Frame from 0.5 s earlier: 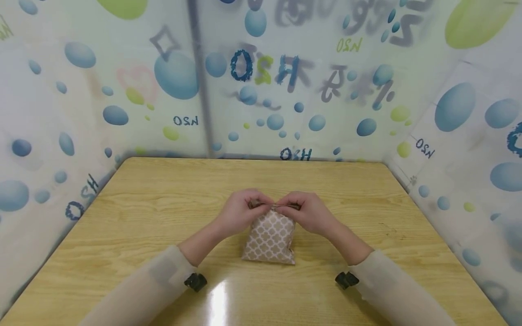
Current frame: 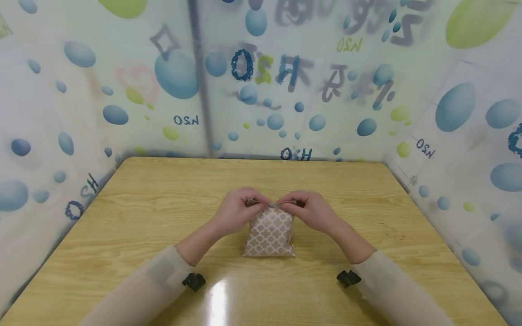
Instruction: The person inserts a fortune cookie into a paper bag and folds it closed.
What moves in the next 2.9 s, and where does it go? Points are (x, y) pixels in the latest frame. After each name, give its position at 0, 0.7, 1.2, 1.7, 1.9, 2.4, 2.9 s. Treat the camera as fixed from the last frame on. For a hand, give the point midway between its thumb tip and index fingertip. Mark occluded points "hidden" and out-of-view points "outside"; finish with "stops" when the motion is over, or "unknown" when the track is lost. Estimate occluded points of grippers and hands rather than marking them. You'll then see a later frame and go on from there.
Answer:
left hand: (264, 206) (259, 202) (255, 197) (258, 201) (258, 202) (254, 201) (253, 197)
right hand: (275, 207) (279, 206) (280, 200) (279, 202) (279, 203) (284, 202) (285, 200)

